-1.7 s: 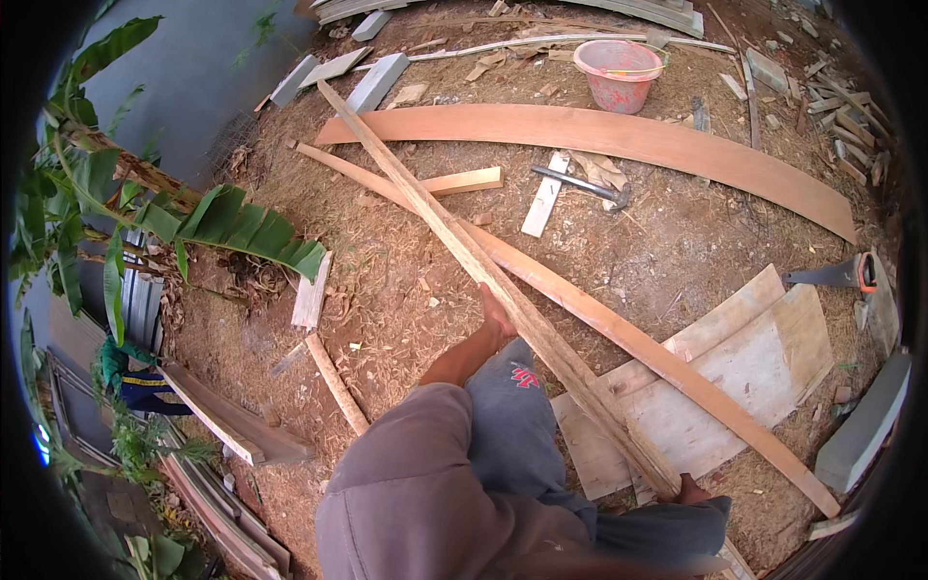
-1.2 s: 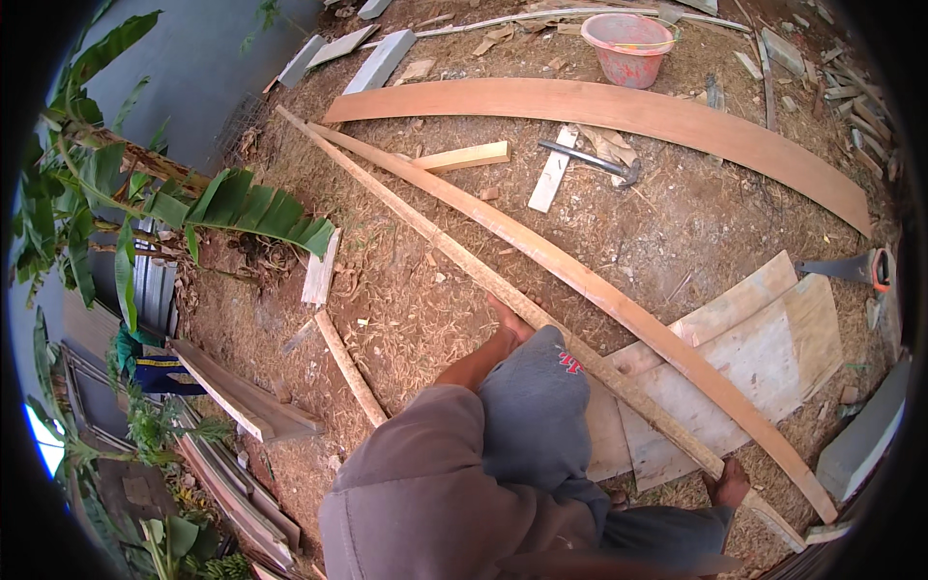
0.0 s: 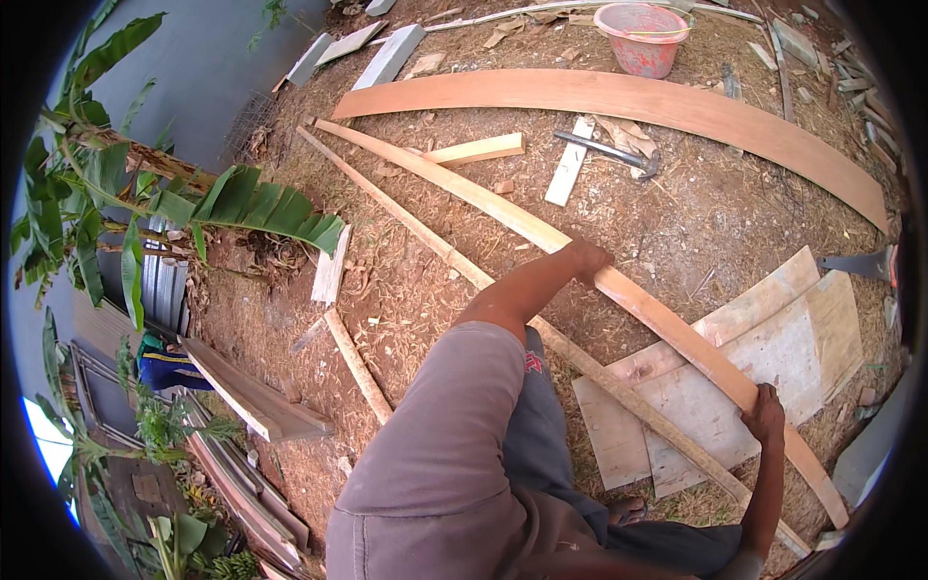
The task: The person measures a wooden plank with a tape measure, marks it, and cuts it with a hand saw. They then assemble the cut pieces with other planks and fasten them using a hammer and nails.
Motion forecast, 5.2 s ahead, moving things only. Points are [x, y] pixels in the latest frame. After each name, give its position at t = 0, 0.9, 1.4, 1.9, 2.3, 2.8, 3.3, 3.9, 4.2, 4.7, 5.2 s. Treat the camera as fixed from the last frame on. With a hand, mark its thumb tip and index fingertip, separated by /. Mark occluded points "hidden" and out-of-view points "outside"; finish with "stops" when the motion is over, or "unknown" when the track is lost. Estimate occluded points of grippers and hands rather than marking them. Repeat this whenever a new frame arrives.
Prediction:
smooth reddish timber batten: [616, 284] [564, 298] [575, 303] [581, 296] [571, 286] [563, 277] [566, 283] [581, 309] [587, 315] [522, 279] [522, 279]
long reddish plywood strip: [638, 99] [638, 99] [638, 99] [638, 99] [638, 99] [638, 99] [638, 99] [638, 99] [638, 99] [638, 99] [639, 74]
left hand: [585, 295]/[605, 264] [535, 303]/[558, 286] [551, 301]/[564, 293] [552, 296]/[566, 284] [522, 267]/[536, 253] [489, 225]/[494, 219] [497, 233]/[504, 223] [508, 251]/[518, 233] [580, 279]/[581, 248] [597, 285]/[591, 281] [598, 289]/[590, 290]
right hand: [740, 419]/[757, 390] [705, 443]/[701, 428] [710, 463]/[711, 431] [715, 442]/[719, 419] [689, 420]/[699, 390] [647, 380]/[660, 353] [660, 386]/[671, 356] [667, 392]/[678, 366] [667, 385]/[680, 354] [698, 161]/[697, 164] [708, 128]/[708, 137]

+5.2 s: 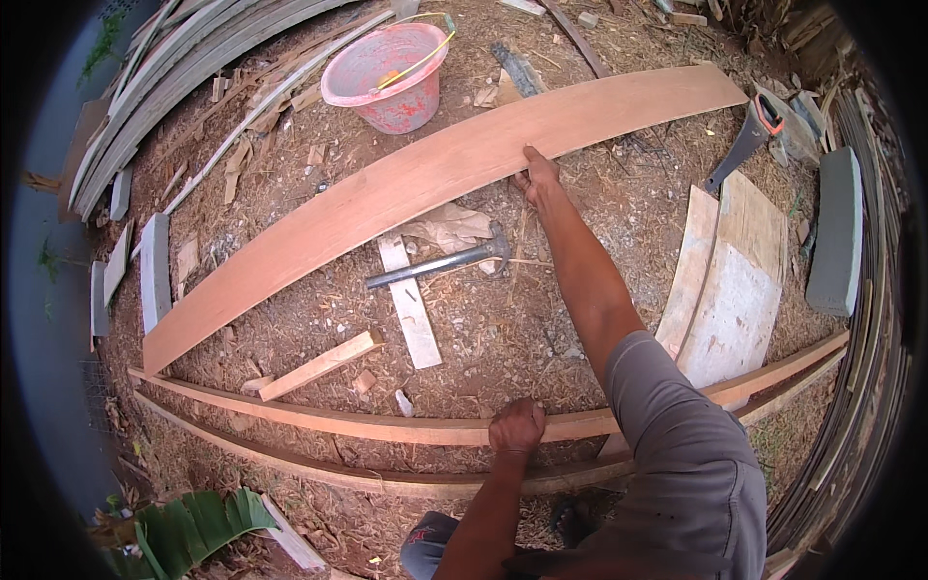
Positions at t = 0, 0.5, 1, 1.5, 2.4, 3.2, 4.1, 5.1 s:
rough pale timber batten: [442, 487] [442, 487] [442, 487] [442, 487] [442, 487] [574, 427] [578, 424] [584, 404]
long reddish plywood strip: [442, 167] [528, 151] [764, 342] [644, 413] [595, 329] [612, 332] [637, 332] [657, 313]
left hand: [538, 405]/[530, 410] [521, 402]/[512, 405] [472, 409]/[455, 398] [431, 459]/[443, 441] [456, 373]/[463, 376] [465, 373]/[441, 379] [467, 371]/[444, 376] [437, 349]/[425, 358]
right hand: [524, 142]/[526, 149] [526, 226]/[517, 203] [770, 375]/[751, 347] [742, 441]/[732, 428] [746, 416]/[751, 395] [727, 427]/[734, 412] [734, 417]/[733, 412] [727, 408]/[726, 407]

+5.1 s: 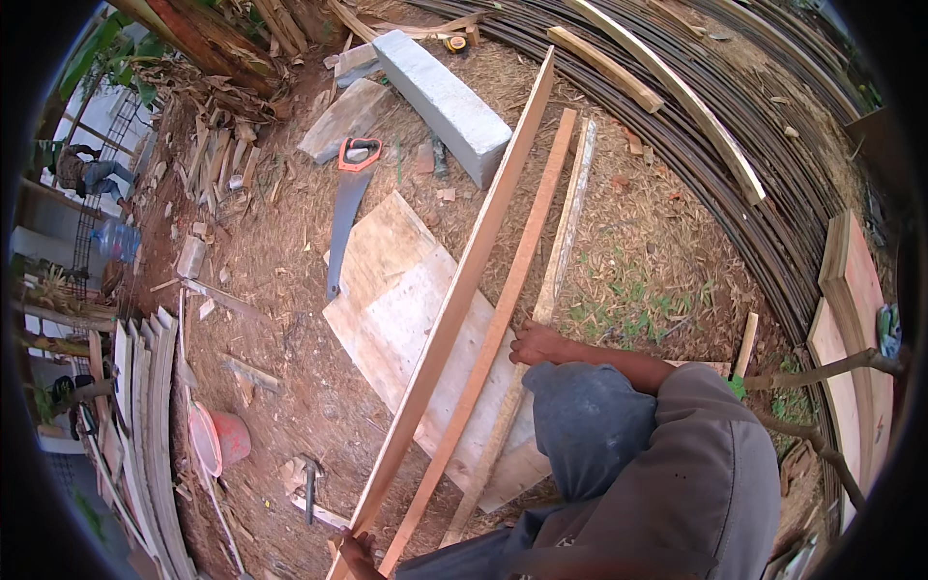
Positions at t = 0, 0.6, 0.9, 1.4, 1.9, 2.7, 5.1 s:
rough pale timber batten: [497, 435] [495, 449] [474, 505] [475, 497] [440, 577] hidden hidden
long reddish plywood strip: [431, 362] [425, 398] [392, 473] [380, 522] [371, 568] stops
left hand: [340, 527]/[353, 530] [344, 528]/[357, 533] [354, 521]/[374, 518] [397, 518]/[411, 517] [423, 576]/[437, 569] unknown
right hand: [523, 361]/[524, 360] [527, 358]/[521, 357] [547, 363]/[525, 349] [555, 341]/[522, 334] [567, 396]/[506, 391] unknown

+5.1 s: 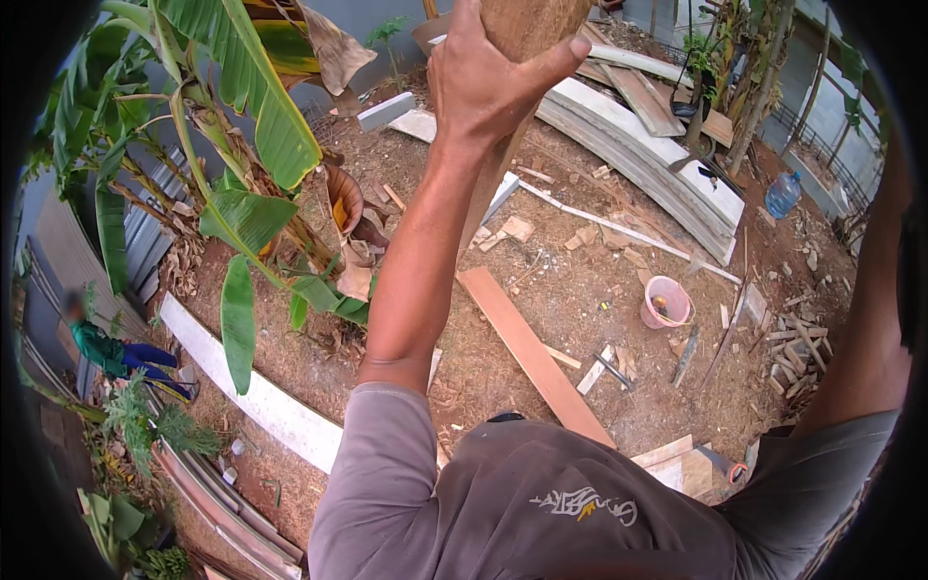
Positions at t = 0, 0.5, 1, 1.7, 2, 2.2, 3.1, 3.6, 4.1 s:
rough pale timber batten: [529, 29] [656, 100] [776, 257] [630, 368] [599, 388] [575, 408] [573, 453] [593, 491] [590, 483]

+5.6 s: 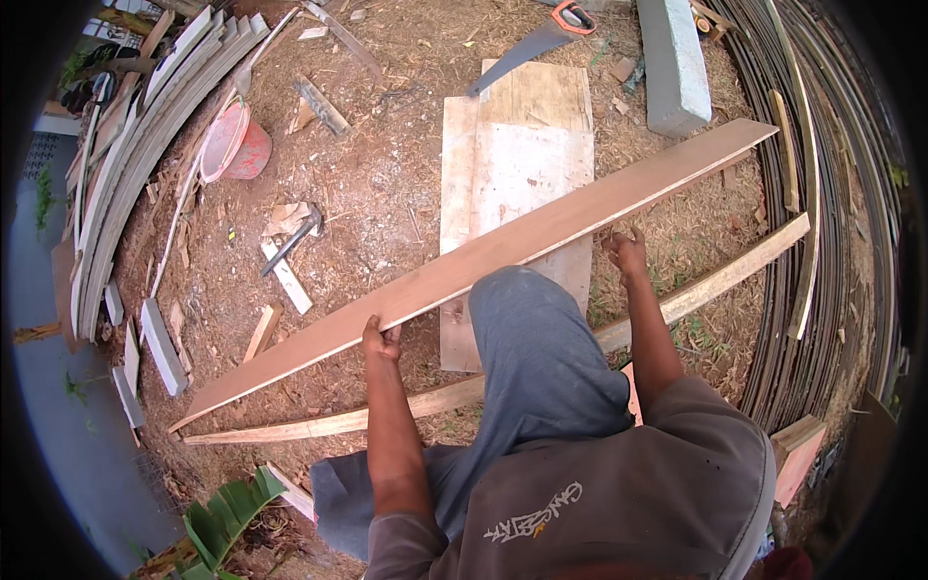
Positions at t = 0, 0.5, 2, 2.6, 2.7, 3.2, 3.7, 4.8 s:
long reddish plywood strip: [471, 261] [483, 249] [464, 314] [426, 326] [417, 327] stops
left hand: [370, 312]/[374, 310] [369, 310]/[372, 307] [358, 370]/[369, 369] [376, 346]/[349, 350] [367, 341]/[348, 338] [280, 444]/[267, 433] [264, 463]/[246, 446] [266, 162]/[249, 156]
right hand: [613, 236]/[628, 227] [619, 192]/[616, 195] [582, 293]/[564, 299] [577, 285]/[573, 278] [572, 268]/[571, 252] [566, 242]/[576, 217] [563, 241]/[573, 220] [634, 192]/[629, 169]

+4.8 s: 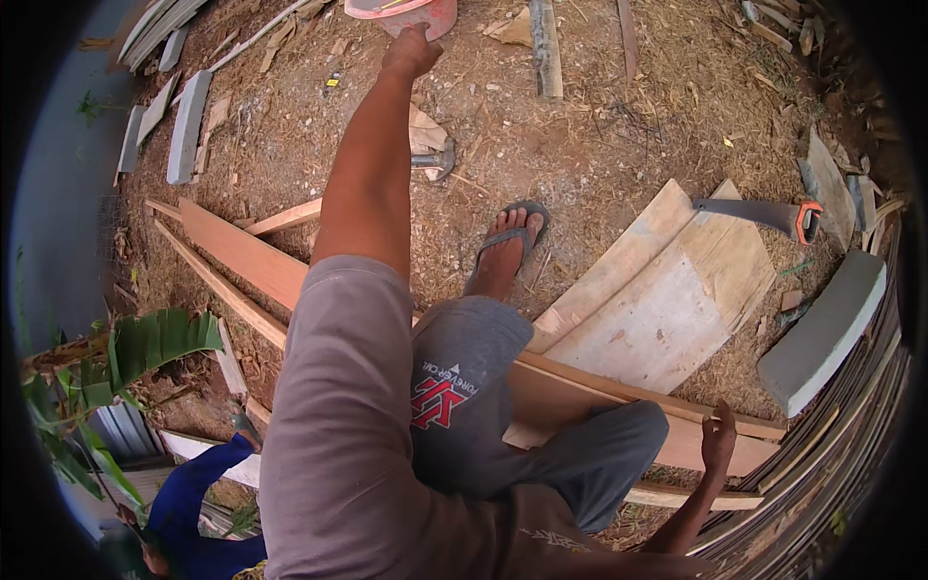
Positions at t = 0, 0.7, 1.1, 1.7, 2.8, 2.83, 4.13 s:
pink plastic bucket: [406, 14] [413, 19] [416, 21] [491, 125] [486, 140] stops
metal claw hammer: [431, 159] [410, 154] [508, 165] [660, 302] [643, 297] stops
left hand: [438, 50]/[422, 24] [417, 27]/outside [430, 46]/[428, 34] [471, 210]/[483, 181] [500, 181]/[501, 166] [499, 183]/[500, 166] [528, 184]/[509, 185]
right hand: [706, 419]/[720, 400] [445, 179]/[437, 177] [546, 212]/[545, 205] [643, 374]/[652, 359] [633, 340]/[634, 326] [633, 341]/[633, 326] [633, 333]/[632, 321]

